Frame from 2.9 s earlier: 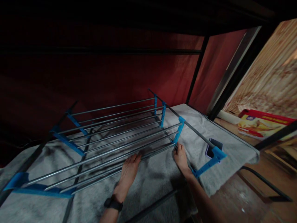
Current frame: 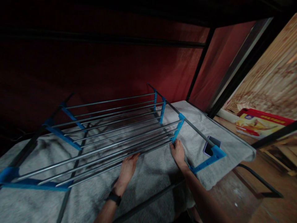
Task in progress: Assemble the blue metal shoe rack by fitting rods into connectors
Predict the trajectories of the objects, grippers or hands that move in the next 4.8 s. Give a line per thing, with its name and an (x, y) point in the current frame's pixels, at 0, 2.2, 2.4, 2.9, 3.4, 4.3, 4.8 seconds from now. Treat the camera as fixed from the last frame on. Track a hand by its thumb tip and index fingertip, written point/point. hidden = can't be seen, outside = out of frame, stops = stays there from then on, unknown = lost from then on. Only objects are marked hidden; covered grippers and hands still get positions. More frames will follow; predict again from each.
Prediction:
metal shoe rack frame with blue connectors: (125, 138) (121, 143) (121, 144) (118, 145) (120, 143) stops
gray metal rod: (151, 199) (151, 199) (151, 199) (151, 199) (151, 199) (134, 205) (137, 205)
left hand: (136, 158)/(140, 154) (70, 192)/(66, 191) (71, 188)/(68, 191) (71, 188)/(69, 193) (93, 203)/(91, 192) (129, 220)/(133, 216) (138, 217)/(142, 206)
right hand: (172, 144)/(173, 142) (171, 145)/(175, 144) (171, 145)/(175, 143) (170, 146)/(174, 144) (148, 196)/(145, 189) (145, 215)/(145, 205) (193, 191)/(191, 187)

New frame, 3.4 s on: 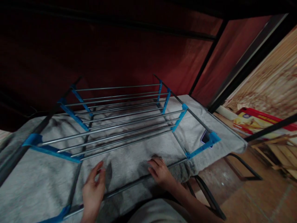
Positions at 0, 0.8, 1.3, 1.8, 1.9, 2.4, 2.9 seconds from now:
metal shoe rack frame with blue connectors: (128, 125) (128, 125) (128, 125) (130, 122) (131, 121) (133, 120) (134, 120)
left hand: (103, 170)/(100, 163) (133, 186)/(135, 184) (140, 184)/(143, 177) (169, 169)/(171, 166) (171, 167)/(174, 165) (173, 166)/(176, 165) (173, 166)/(177, 164)
right hand: (149, 170)/(146, 164) (145, 183)/(146, 177) (187, 169)/(186, 166) unknown

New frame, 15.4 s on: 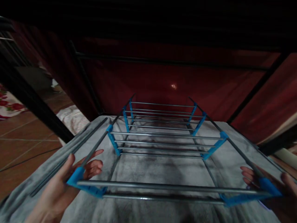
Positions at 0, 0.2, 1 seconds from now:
metal shoe rack frame with blue connectors: (162, 142) (160, 142) (166, 150)
left hand: (79, 154)/(100, 152) (85, 152)/(104, 151) (91, 153)/(110, 156)

